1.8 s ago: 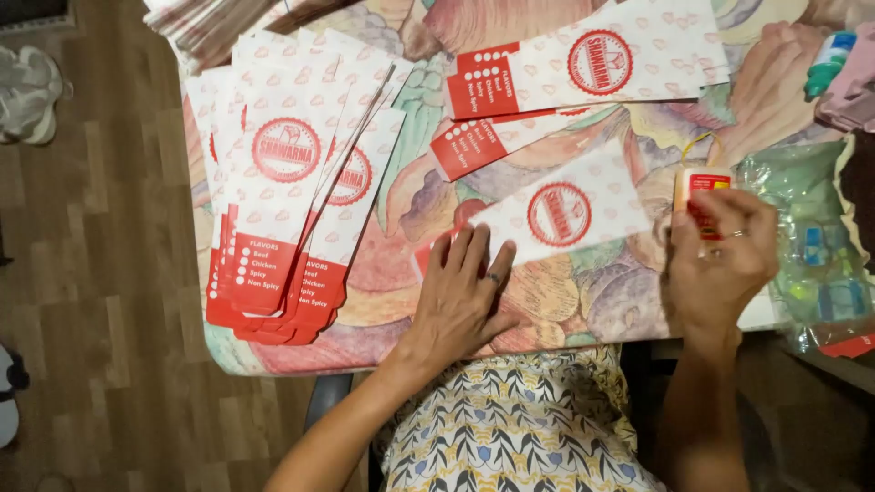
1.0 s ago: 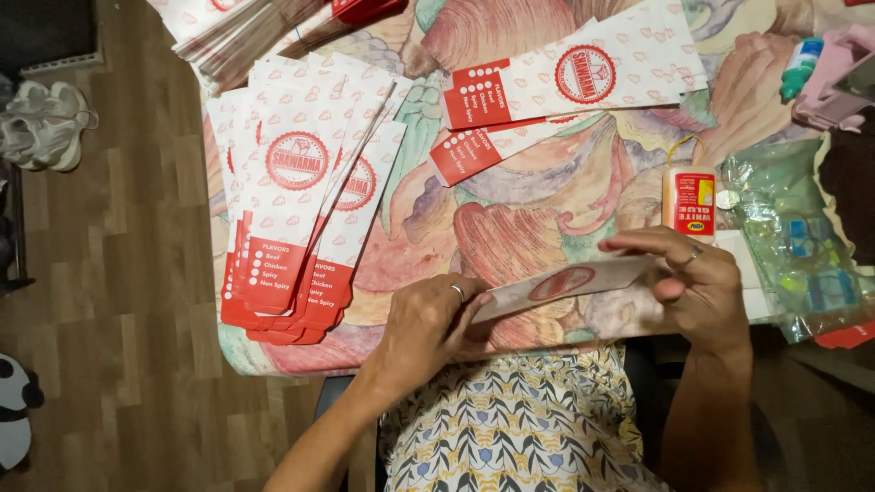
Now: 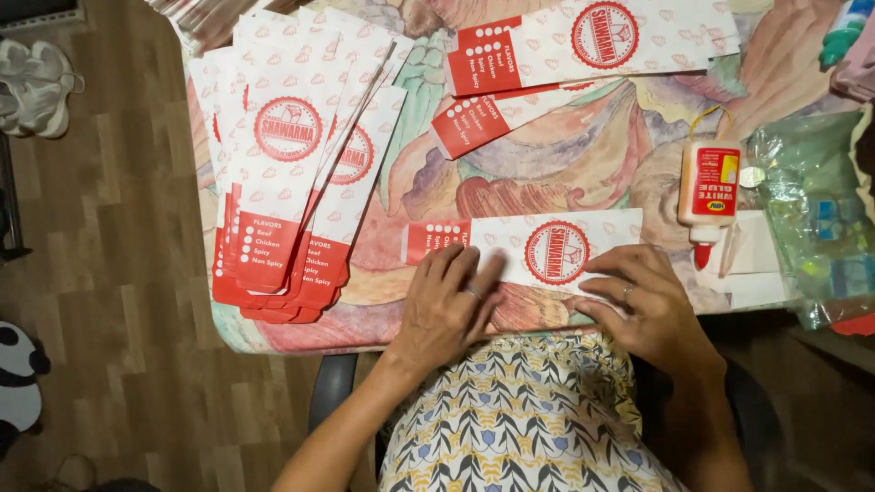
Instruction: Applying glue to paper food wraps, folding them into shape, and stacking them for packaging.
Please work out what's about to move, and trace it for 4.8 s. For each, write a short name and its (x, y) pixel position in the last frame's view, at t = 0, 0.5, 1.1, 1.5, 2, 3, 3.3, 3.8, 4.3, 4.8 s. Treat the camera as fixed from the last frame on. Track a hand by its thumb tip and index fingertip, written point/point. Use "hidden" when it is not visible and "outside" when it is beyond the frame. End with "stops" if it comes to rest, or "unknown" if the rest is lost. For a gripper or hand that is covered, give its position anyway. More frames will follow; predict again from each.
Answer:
red and white shawarma wrap: (530, 249) (527, 251) (533, 250) (532, 247) (527, 246) (328, 173) (285, 148) (263, 170) (271, 163) (271, 163)
red and white shawarma wrap: (585, 41) (585, 41) (585, 41) (585, 41) (585, 41) (585, 41) (577, 58) (572, 137) (554, 139) (534, 180)
left hand: (503, 291)/(502, 258) (520, 325)/(525, 277) (522, 315)/(524, 274) (506, 251)/(528, 216) (386, 259)/(388, 222) (265, 232)/(217, 183) (283, 208)/(215, 192) (279, 209)/(216, 190) (521, 214)/(505, 172) (517, 247)/(506, 194)
right hand: (579, 299)/(578, 286) (642, 315)/(671, 258) (628, 249)/(652, 191) (557, 257)/(580, 202) (539, 272)/(576, 207) (581, 133)/(575, 72) (569, 99)/(561, 104) (601, 204)/(593, 184) (564, 149)/(601, 91) (673, 203)/(735, 175)

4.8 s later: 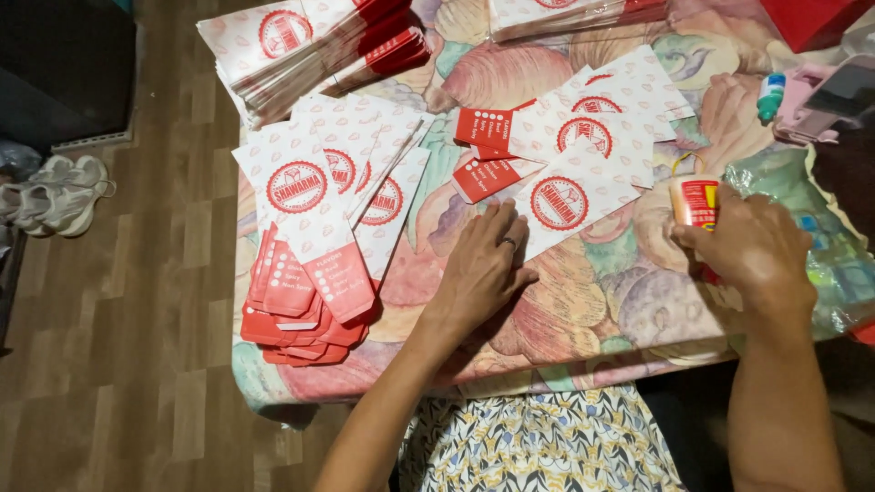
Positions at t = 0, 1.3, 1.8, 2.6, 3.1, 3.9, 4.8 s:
white glue bottle with red label: (700, 216) (719, 211) (632, 240) (662, 223) (695, 234) stops
red and white shawarma wrap: (545, 213) (540, 244) (525, 244) (534, 244) (543, 243) (544, 240) (324, 208)
red and white shawarma wrap: (565, 137) (565, 137) (565, 137) (565, 137) (565, 137) (565, 137) (549, 230)
left hand: (536, 277)/(522, 225) (506, 253)/(500, 258) (489, 237)/(488, 250) (505, 258)/(498, 260) (544, 303)/(537, 269) (522, 279)/(477, 239) (372, 241)/(321, 226)
right hand: (672, 228)/(719, 203) (711, 208)/(751, 210) (628, 243)/(661, 231) (675, 204)/(680, 201) (538, 324)/(536, 268) (609, 248)/(627, 219) (565, 258)/(555, 241)

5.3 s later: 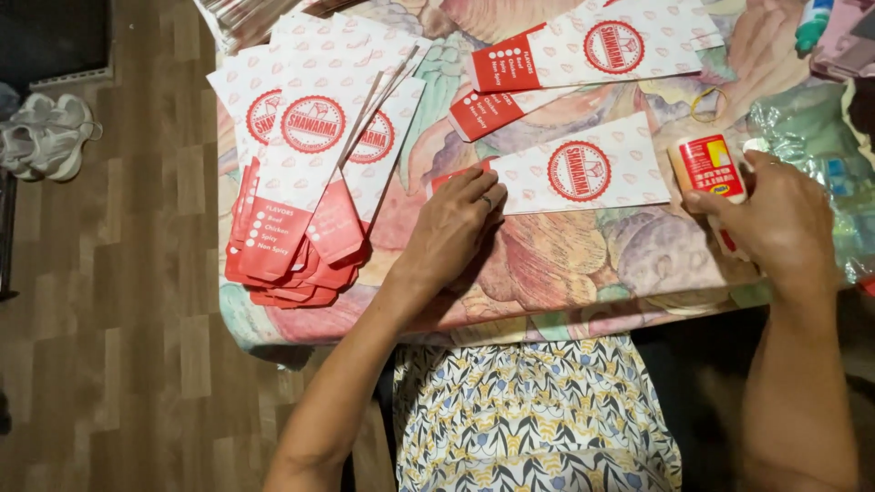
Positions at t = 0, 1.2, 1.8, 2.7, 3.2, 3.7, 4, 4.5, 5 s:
white glue bottle with red label: (712, 180) (665, 193) (770, 183) (509, 190) (699, 163) (712, 172) stops
red and white shawarma wrap: (554, 176) (560, 177) (561, 164) (552, 151) (555, 173) stops
left hand: (503, 208)/(499, 198) (502, 178)/(489, 186) (498, 165)/(477, 177) (487, 148)/(465, 158) (497, 218)/(494, 211) (484, 215)/(483, 206) (473, 215)/(484, 201) stops
right hand: (685, 197)/(754, 154) (637, 200)/(685, 180) (746, 178)/(795, 174) (498, 200)/(530, 182) (710, 145)/(743, 140) (631, 210)/(624, 200) (634, 206)/(624, 199) stops

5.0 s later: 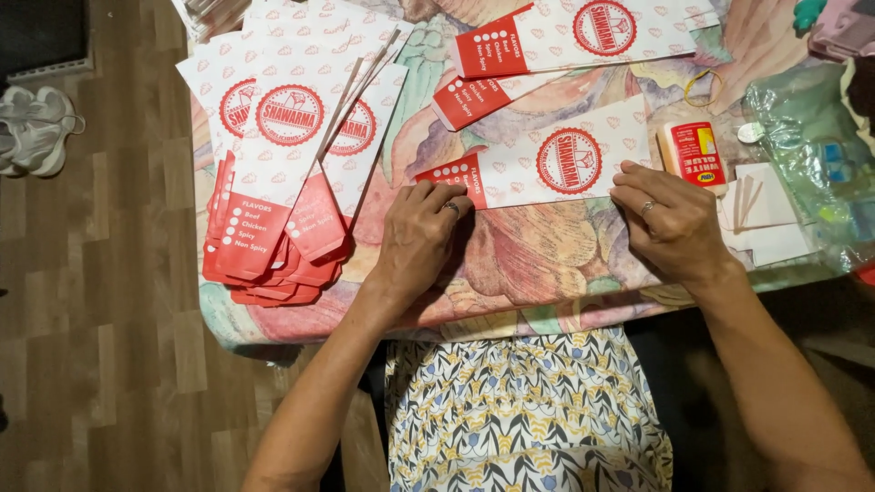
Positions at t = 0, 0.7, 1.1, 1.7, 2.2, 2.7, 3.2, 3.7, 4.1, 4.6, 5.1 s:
red and white shawarma wrap: (543, 167) (542, 165) (540, 167) (543, 166) (540, 166) (544, 167) (542, 165) (542, 168) (543, 247) (302, 123) (300, 130)
red and white shawarma wrap: (581, 33) (581, 33) (581, 33) (581, 33) (581, 33) (581, 33) (581, 33) (581, 33) (581, 33) (566, 59) (535, 178)
left hand: (450, 206)/(467, 198) (511, 193)/(493, 193) (500, 174)/(503, 152) (484, 177)/(506, 138) (502, 175)/(515, 138) (534, 174)/(530, 178) (419, 205)/(407, 193) (535, 256)/(502, 179) (480, 309)/(502, 271) (264, 171)/(236, 154) (482, 221)/(468, 210)
right hand: (622, 192)/(611, 190) (559, 202)/(579, 198) (547, 179)/(534, 140) (612, 120)/(649, 91) (639, 128)/(645, 103) (586, 138)/(604, 97) (587, 135)/(607, 99) (627, 140)/(636, 83) (638, 78)/(644, 44) (588, 86)/(567, 89) (683, 148)/(700, 126)

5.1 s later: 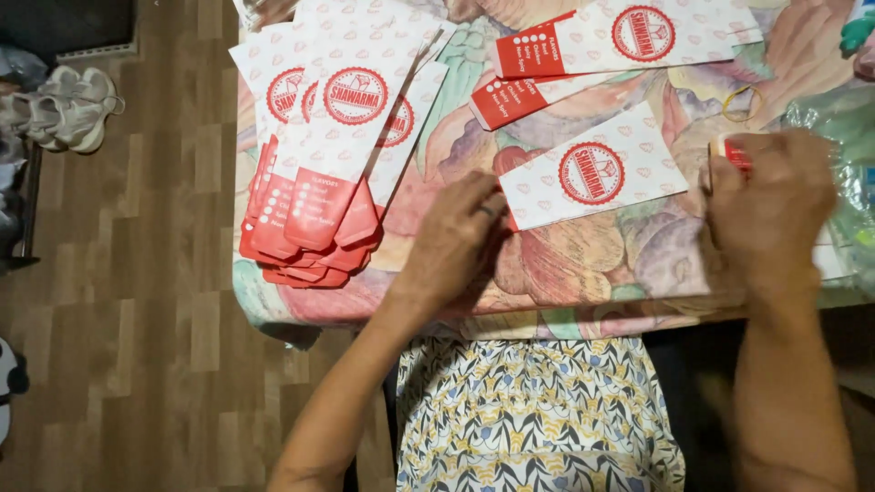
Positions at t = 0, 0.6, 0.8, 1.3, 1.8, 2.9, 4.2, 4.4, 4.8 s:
white glue bottle with red label: (736, 171) (792, 154) (741, 166) (725, 172) (787, 162) (649, 160) (743, 191) stops
red and white shawarma wrap: (569, 182) (568, 183) (567, 178) (567, 177) (570, 175) (570, 175) (540, 183) stops
left hand: (515, 220)/(501, 208) (508, 206)/(507, 209) (500, 190)/(493, 192) (496, 191)/(488, 195) (497, 187)/(489, 195) (498, 194)/(495, 194) (459, 233)/(464, 218) stops
right hand: (720, 162)/(739, 141) (782, 156)/(829, 146) (737, 168)/(779, 156) (711, 176)/(769, 166) (775, 157)/(835, 157) (646, 157)/(706, 129) (622, 217)/(613, 209) stops

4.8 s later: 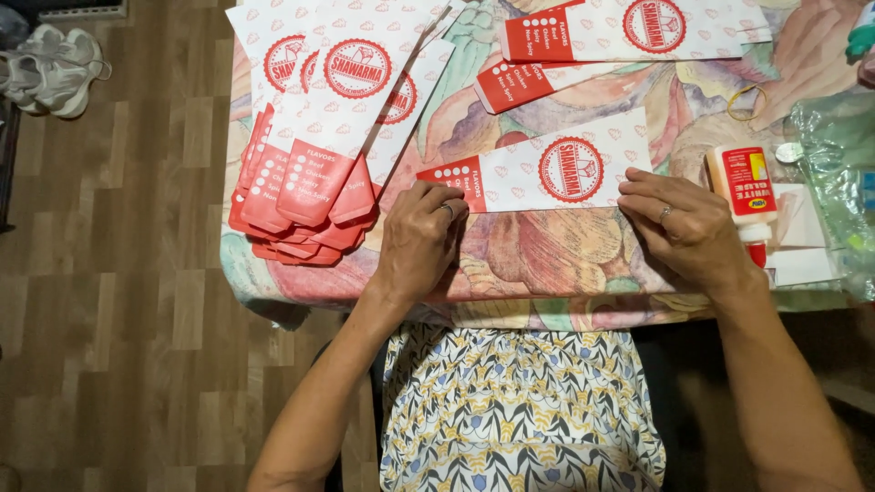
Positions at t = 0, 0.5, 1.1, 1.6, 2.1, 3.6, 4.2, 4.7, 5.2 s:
red and white shawarma wrap: (545, 175) (548, 175) (543, 175) (544, 174) (548, 172) (559, 172) (398, 28) (362, 52) (366, 51)
red and white shawarma wrap: (629, 29) (629, 29) (629, 29) (629, 29) (629, 29) (629, 29) (632, 33) (609, 125) (600, 137)
left hand: (457, 215)/(464, 202) (507, 221)/(495, 210) (515, 182)/(528, 149) (515, 180)/(539, 138) (514, 179)/(547, 137) (506, 200)/(485, 145) (353, 94)/(332, 76) (392, 118)/(375, 94) (551, 159)/(558, 139)
right hand: (626, 210)/(619, 203) (611, 220)/(602, 203) (560, 207)/(550, 145) (572, 155)/(575, 134) (616, 129)/(620, 104) (620, 178)/(631, 133) (637, 77)/(626, 21) (612, 132)/(590, 112) (732, 204)/(775, 168)

